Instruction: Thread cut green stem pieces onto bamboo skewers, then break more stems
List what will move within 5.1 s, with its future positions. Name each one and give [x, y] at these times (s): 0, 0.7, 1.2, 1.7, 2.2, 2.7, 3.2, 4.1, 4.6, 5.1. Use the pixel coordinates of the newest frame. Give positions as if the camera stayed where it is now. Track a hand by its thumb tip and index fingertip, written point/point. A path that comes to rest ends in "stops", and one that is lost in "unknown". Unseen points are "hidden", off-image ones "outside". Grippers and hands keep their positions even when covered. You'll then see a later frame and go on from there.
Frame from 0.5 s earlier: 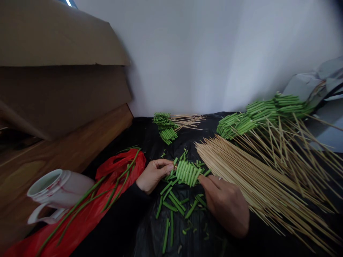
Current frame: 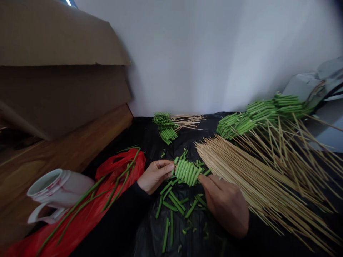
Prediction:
bamboo skewer filled with green stem pieces: [189, 173] [192, 166] [191, 168] [190, 170] stops
cut green stem piece: [175, 166] [181, 160] [180, 161] [178, 164] stops
left hand: [176, 167]/[176, 167] [176, 173]/[172, 173] [171, 167]/[173, 166] [171, 164]/[171, 160] [172, 165]/[171, 160] [171, 164]/[170, 160] [172, 165]/[171, 160] [172, 163]/[171, 159] [172, 163]/[171, 160] [174, 163]/[173, 161]
right hand: [207, 184]/[198, 179] [212, 178]/[204, 176] [211, 179]/[202, 173] [209, 182]/[200, 176] stops

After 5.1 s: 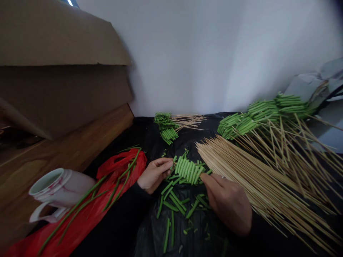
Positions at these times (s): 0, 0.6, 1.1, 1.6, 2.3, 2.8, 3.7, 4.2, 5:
bamboo skewer filled with green stem pieces: [190, 171] [188, 172] [188, 172] [177, 158] [240, 93] [277, 107] hidden hidden hidden
cut green stem piece: [174, 163] [175, 166] [176, 165] [161, 151] [219, 79] [258, 91] hidden hidden hidden
left hand: [175, 163]/[174, 161] [177, 166]/[176, 165] [178, 167]/[176, 164] [160, 153]/[160, 151] [158, 151]/[160, 146] [160, 153]/[162, 149] [173, 172]/[170, 173] [171, 166]/[170, 169] [173, 164]/[174, 162]
right hand: [209, 183]/[200, 176] [210, 185]/[200, 179] [207, 183]/[199, 176] [212, 174]/[205, 169] [281, 140]/[272, 126] [299, 144]/[297, 132] [225, 174]/[230, 177] [229, 164]/[229, 169] [249, 155]/[249, 158]

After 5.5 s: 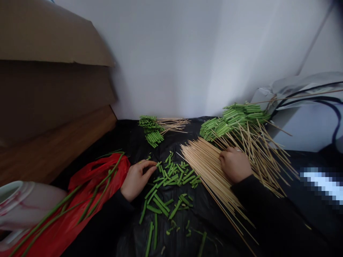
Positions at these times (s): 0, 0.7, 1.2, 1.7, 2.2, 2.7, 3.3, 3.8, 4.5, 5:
thin bamboo skewer: hidden [219, 150] [199, 151] [180, 165] [179, 171] [178, 175] [178, 176] [177, 178] [179, 173] [178, 176]
cut green stem piece: [158, 164] [158, 164] [156, 163] [152, 163] [159, 169] [160, 170] [162, 171] [164, 172] [161, 166] [166, 170]
left hand: [157, 168]/[158, 166] [157, 168]/[158, 166] [157, 165]/[158, 164] [154, 161]/[155, 160] [160, 168]/[161, 166] [161, 172]/[162, 167] [162, 175]/[161, 170] [164, 177]/[162, 172] [161, 169]/[162, 168] [167, 175]/[166, 175]
right hand: [222, 156]/[223, 160] [225, 156]/[225, 158] [208, 159]/[203, 157] [199, 172]/[190, 163] [194, 180]/[185, 170] [192, 182]/[183, 173] [191, 183]/[182, 174] [190, 184]/[181, 176] [194, 180]/[186, 174] [191, 185]/[184, 177]

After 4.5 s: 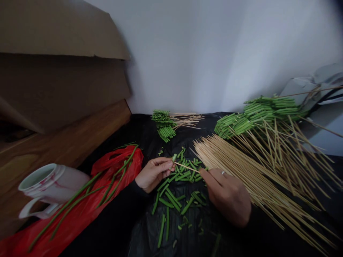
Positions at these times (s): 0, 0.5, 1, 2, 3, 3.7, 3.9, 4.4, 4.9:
cut green stem piece: [174, 160] [179, 164] [192, 173] [199, 169] [198, 171] stops
cut green stem piece: hidden hidden hidden [170, 157] [173, 158] [173, 160] [174, 160] stops
left hand: [174, 163]/[174, 163] [181, 170]/[180, 169] [190, 179]/[190, 176] [173, 161]/[174, 158] [174, 164]/[173, 159] [173, 163]/[173, 160] [174, 164]/[173, 162] [174, 163]/[174, 163] [177, 165]/[177, 165]
right hand: [209, 178]/[200, 171] [206, 182]/[198, 173] [202, 183]/[195, 174] [210, 177]/[202, 171] [208, 178]/[200, 171] [208, 180]/[200, 173] stops

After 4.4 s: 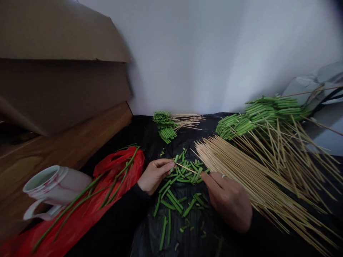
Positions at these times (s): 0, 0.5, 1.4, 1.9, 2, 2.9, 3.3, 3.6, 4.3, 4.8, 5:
thin bamboo skewer: [193, 171] [193, 173] [190, 174] [199, 161] [203, 161] [195, 166] [194, 168] stops
cut green stem piece: [198, 174] [198, 175] [194, 175] [205, 164] [207, 163] [201, 170] [200, 171] stops
cut green stem piece: [175, 161] [177, 163] [190, 174] [202, 162] [204, 162] [198, 169] [197, 170] stops
left hand: [176, 165]/[175, 164] [178, 166]/[178, 166] [186, 174]/[185, 174] [188, 176]/[188, 173] [187, 178]/[187, 176] [174, 162]/[175, 159] [173, 161]/[171, 158] [172, 162]/[170, 157] [174, 163]/[172, 158] [175, 163]/[173, 159] [173, 161]/[173, 158]
right hand: [209, 182]/[201, 175] [209, 183]/[200, 176] [206, 184]/[198, 179] [215, 174]/[207, 170] [217, 172]/[211, 166] [212, 178]/[204, 173] [211, 180]/[203, 175] [210, 181]/[203, 175] [209, 180]/[204, 179] [209, 182]/[201, 178] [210, 182]/[201, 177]

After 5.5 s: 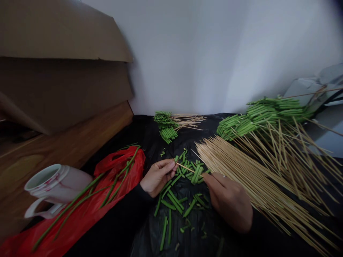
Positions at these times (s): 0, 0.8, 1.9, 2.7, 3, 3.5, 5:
thin bamboo skewer: [194, 172] [189, 174] [208, 157] [202, 159] [201, 162] [199, 165] [197, 168]
cut green stem piece: [199, 174] [195, 177] [212, 158] [208, 162] [206, 164] [204, 168] [201, 171]
cut green stem piece: [196, 173] [192, 176] [210, 157] [205, 161] [203, 164] [202, 166] [199, 169]
cut green stem piece: [176, 161] [189, 175] [207, 155] [202, 160] [200, 162] [199, 165] [196, 168]
cut green stem piece: hidden hidden hidden [179, 181] [181, 179] [175, 156] [174, 157]
left hand: [177, 164]/[177, 164] [190, 176]/[189, 176] [203, 173]/[203, 175] [180, 170]/[186, 173] [178, 180]/[183, 178] [176, 159]/[177, 155] [174, 158]/[174, 154]
right hand: [210, 183]/[201, 177] [205, 186]/[196, 181] [220, 165]/[217, 167] [217, 171]/[210, 166] [215, 172]/[208, 168] [214, 177]/[206, 170] [212, 179]/[203, 173]

